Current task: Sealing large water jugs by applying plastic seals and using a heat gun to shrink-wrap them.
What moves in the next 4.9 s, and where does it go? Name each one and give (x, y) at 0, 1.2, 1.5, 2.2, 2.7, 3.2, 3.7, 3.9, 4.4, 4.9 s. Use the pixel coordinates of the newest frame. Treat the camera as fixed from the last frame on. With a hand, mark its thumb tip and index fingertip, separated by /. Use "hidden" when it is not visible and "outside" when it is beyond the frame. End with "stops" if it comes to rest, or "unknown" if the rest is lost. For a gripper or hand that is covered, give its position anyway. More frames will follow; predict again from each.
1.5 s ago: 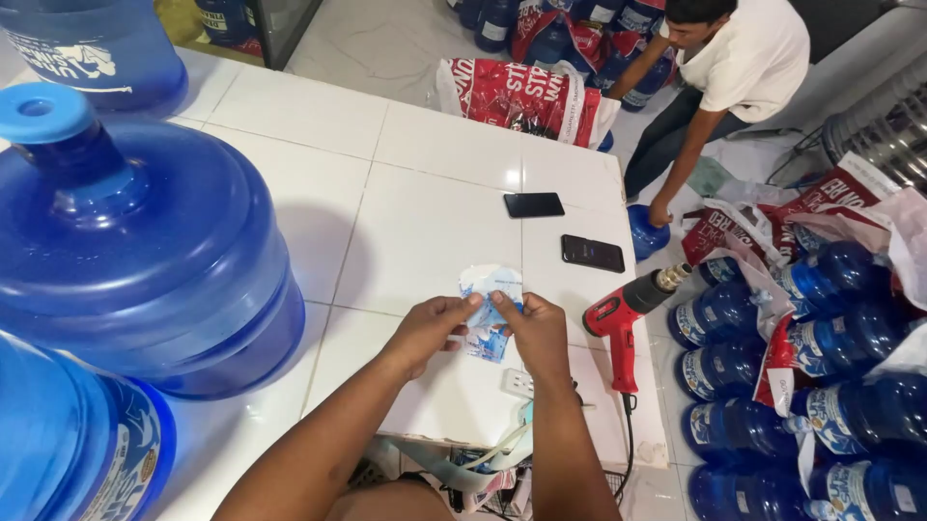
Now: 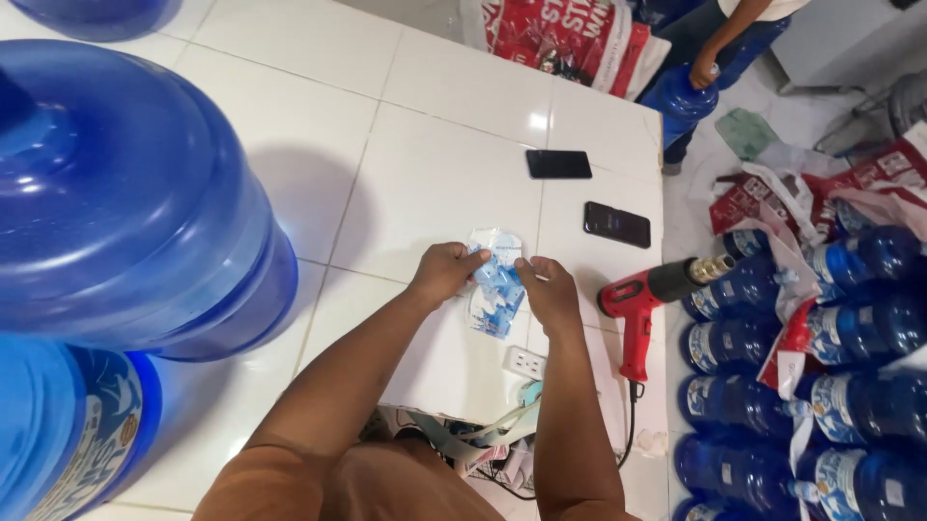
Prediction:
white and blue plastic cap seal: (495, 260) outside outside outside outside outside outside outside outside outside
left hand: (487, 253)/(472, 273) outside outside outside outside outside outside outside outside outside
right hand: (517, 259)/(534, 262) outside outside outside outside outside outside outside outside outside

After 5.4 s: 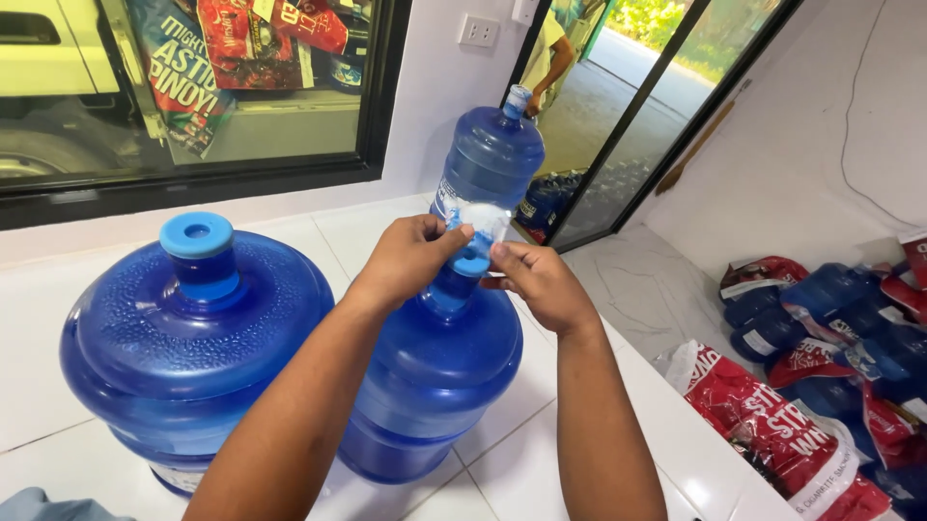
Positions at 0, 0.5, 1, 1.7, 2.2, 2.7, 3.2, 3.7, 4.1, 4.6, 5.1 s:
white and blue plastic cap seal: (478, 227) (470, 228) (473, 234) (470, 238) (471, 238) (462, 242) (472, 237) (474, 240) (468, 248) (471, 243) (470, 239)
left hand: (466, 233)/(457, 249) (463, 235)/(451, 254) (462, 257)/(446, 231) (471, 267)/(432, 219) (469, 284)/(417, 221) (465, 281)/(415, 231) (460, 272)/(430, 232) (458, 285)/(433, 239) (471, 283)/(435, 215) (468, 259)/(470, 230) (462, 258)/(452, 214)
right hand: (490, 243)/(470, 256) (495, 253)/(481, 269) (468, 255)/(466, 261) (482, 261)/(473, 244) (486, 221)/(466, 233) (436, 208)/(445, 209) (470, 191)/(468, 196) (479, 268)/(476, 260) (485, 275)/(497, 241) (514, 236)/(498, 217) (491, 243)/(482, 220)

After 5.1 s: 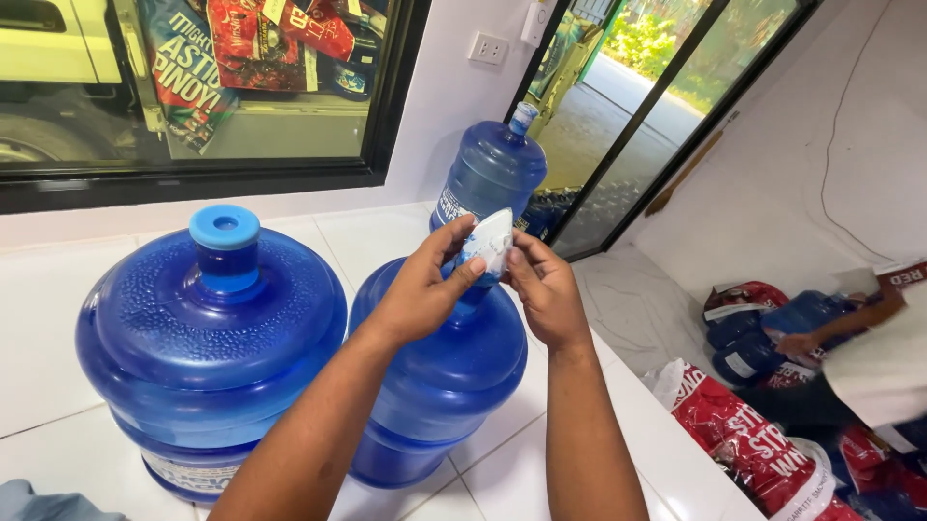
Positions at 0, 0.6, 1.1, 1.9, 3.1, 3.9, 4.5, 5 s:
white and blue plastic cap seal: (488, 245) (487, 236) (485, 229) (481, 226) (488, 252) (524, 283) stops
plain blue water jug: (432, 372) (432, 372) (432, 372) (432, 372) (432, 372) (430, 363) (467, 362) (467, 353)
left hand: (484, 263)/(473, 220) (505, 251)/(483, 223) (490, 230)/(488, 233) (482, 225)/(484, 231) (479, 285)/(460, 228) (466, 358)/(407, 274) (551, 372)/(472, 295) (508, 318)/(471, 253)
right hand: (510, 249)/(500, 228) (516, 251)/(492, 236) (521, 249)/(520, 246) (504, 273)/(491, 259) (486, 285)/(489, 251) (512, 330)/(518, 303) (563, 322)/(572, 316) outside

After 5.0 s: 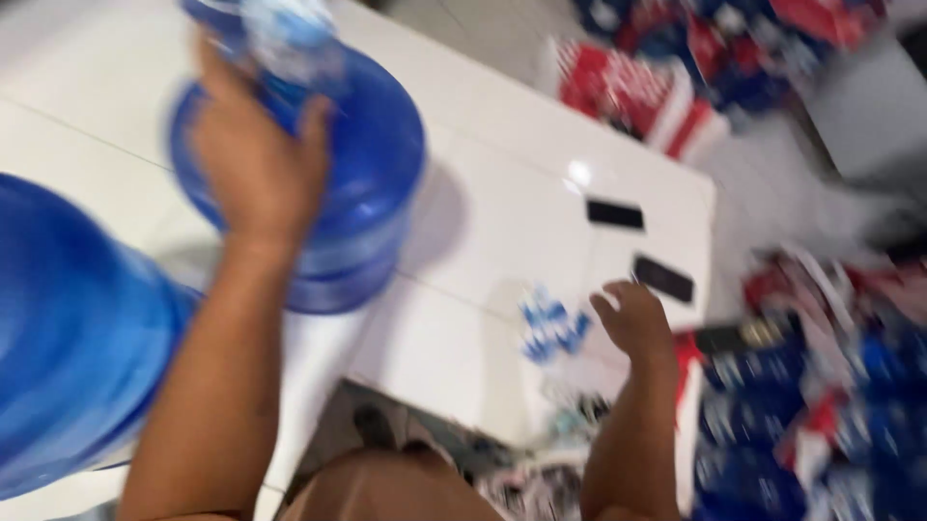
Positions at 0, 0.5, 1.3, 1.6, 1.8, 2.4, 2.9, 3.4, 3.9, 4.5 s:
white and blue plastic cap seal: hidden (542, 298) (448, 325) (110, 248) outside outside outside outside outside outside
plain blue water jug: (311, 174) (325, 190) stops
left hand: (325, 105)/(195, 34) (422, 364)/(400, 311) (455, 335)/(446, 334) (137, 305)/(115, 320) outside outside outside outside outside outside
right hand: (595, 297)/(605, 290) (546, 301)/(566, 307) (475, 336)/(471, 345) (176, 258)/(207, 269) outside outside outside outside outside outside

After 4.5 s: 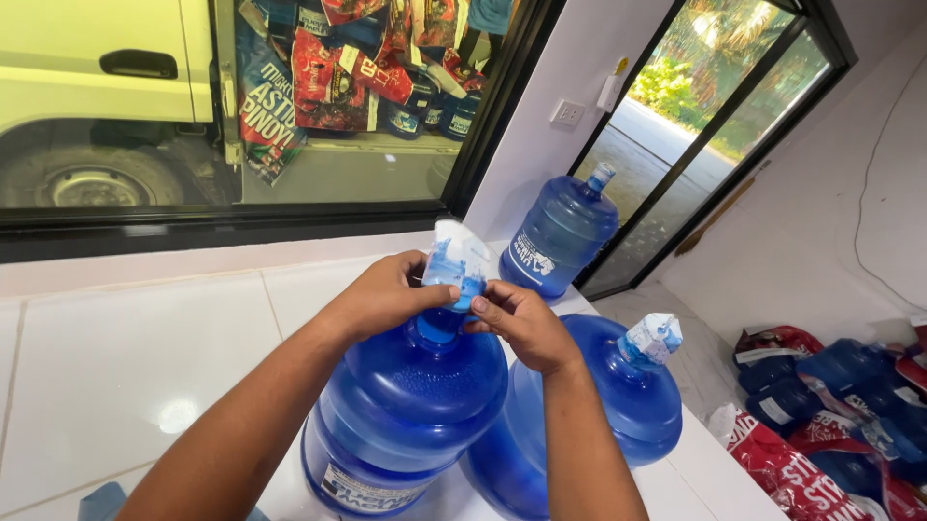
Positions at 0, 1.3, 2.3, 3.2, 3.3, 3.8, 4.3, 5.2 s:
white and blue plastic cap seal: (456, 263) (458, 285) (458, 284) (446, 287) (443, 288) (440, 298) (440, 310) (440, 310)
blue water jug with label: (406, 405) (406, 405) (406, 405) (406, 405) (406, 405) (406, 405) (415, 395) (416, 388)
left hand: (460, 290)/(444, 281) (463, 318)/(457, 278) (476, 311)/(468, 262) (458, 325)/(423, 263) (457, 327)/(424, 270) (453, 334)/(421, 274) (422, 358)/(374, 291) (439, 488)/(417, 408)
right hand: (471, 295)/(460, 298) (457, 322)/(455, 293) (499, 293)/(487, 269) (488, 303)/(491, 264) (468, 321)/(472, 276) (456, 340)/(451, 322) (579, 427)/(624, 404) outside

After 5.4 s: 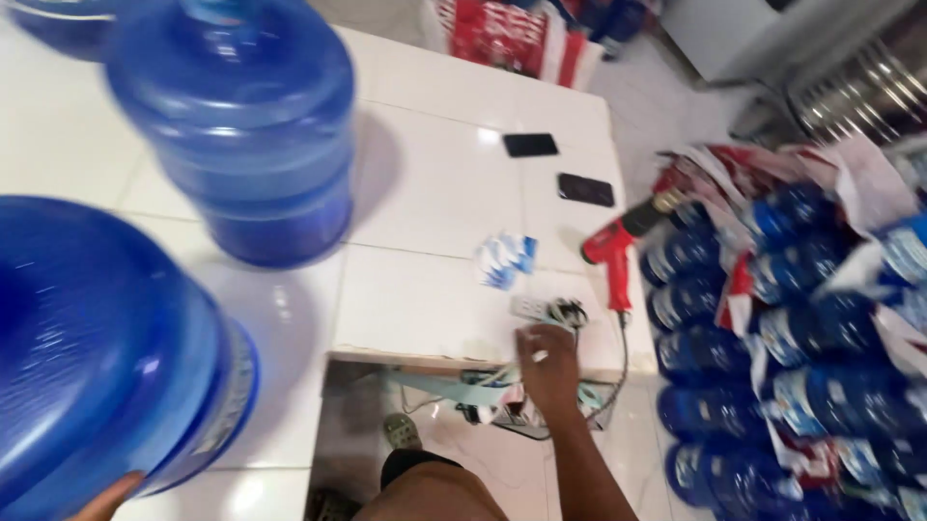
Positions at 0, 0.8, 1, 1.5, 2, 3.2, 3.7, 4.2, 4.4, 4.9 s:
blue water jug with label: (48, 369) (186, 337) (124, 323) (106, 366) (99, 360) (101, 360) (91, 364) (98, 360) (99, 365) (100, 357)
red and black heat gun: (616, 239) (627, 219) (615, 205) (483, 319) (446, 369) (438, 474) (464, 475) (493, 495) (472, 491) (458, 435)
right hand: (517, 337)/(525, 352) (609, 270)/(640, 251) (589, 261)/(619, 224) (463, 369)/(447, 328) (416, 431)/(412, 381) (416, 520)/(413, 479) outside/(430, 472) outside/(447, 491) outside/(429, 501) outside/(415, 474)

